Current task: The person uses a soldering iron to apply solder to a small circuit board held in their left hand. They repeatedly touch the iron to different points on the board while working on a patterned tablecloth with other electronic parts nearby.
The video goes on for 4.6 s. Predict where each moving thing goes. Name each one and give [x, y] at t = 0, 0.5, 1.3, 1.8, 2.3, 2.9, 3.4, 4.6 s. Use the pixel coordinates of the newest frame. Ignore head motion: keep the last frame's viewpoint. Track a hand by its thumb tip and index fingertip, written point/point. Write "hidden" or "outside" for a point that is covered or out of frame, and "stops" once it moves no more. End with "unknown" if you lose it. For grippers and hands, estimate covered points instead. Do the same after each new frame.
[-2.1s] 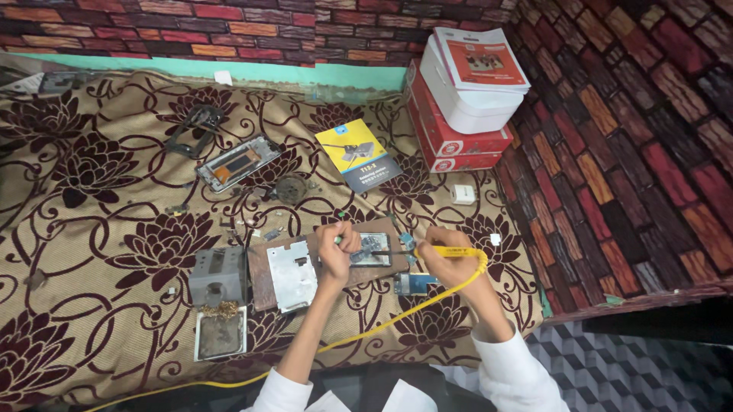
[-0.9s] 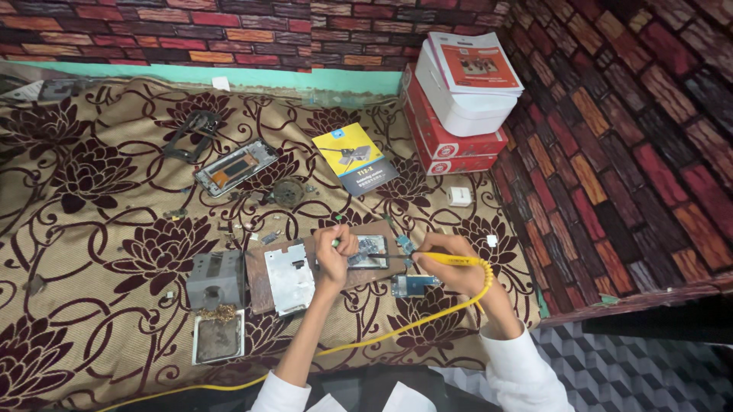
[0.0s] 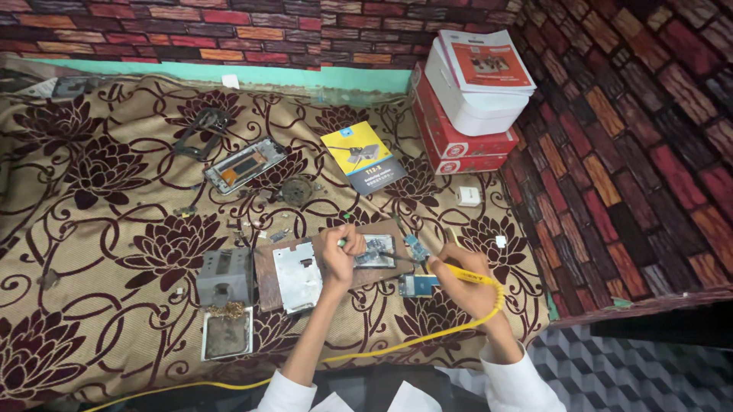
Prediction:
yellow soldering iron: [442, 268] [441, 263] [437, 261] [436, 265] [433, 273] [432, 275] [432, 240] [435, 248]
right hand: [432, 261]/[441, 271] [426, 261]/[436, 269] [421, 260]/[432, 266] [418, 262]/[429, 268] [419, 270]/[427, 275] [419, 274]/[429, 281] [420, 239]/[424, 235] [418, 251]/[426, 255]

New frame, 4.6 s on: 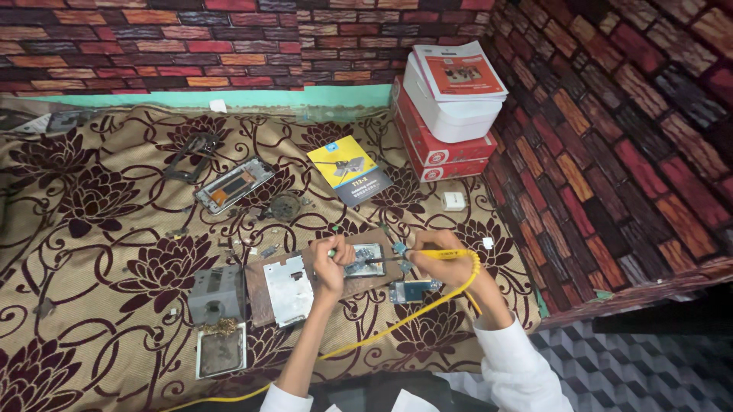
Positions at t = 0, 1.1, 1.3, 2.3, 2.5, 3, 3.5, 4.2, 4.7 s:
yellow soldering iron: [426, 254] [425, 249] [424, 250] [429, 277] [430, 279] [433, 273] [433, 262] [432, 258] [431, 254]
right hand: [409, 257]/[418, 261] [410, 250]/[417, 260] [409, 253]/[417, 261] [422, 281]/[422, 273] [426, 278]/[422, 272] [434, 269]/[427, 273] [429, 261]/[429, 269] [429, 260]/[427, 268] [430, 250]/[429, 264]

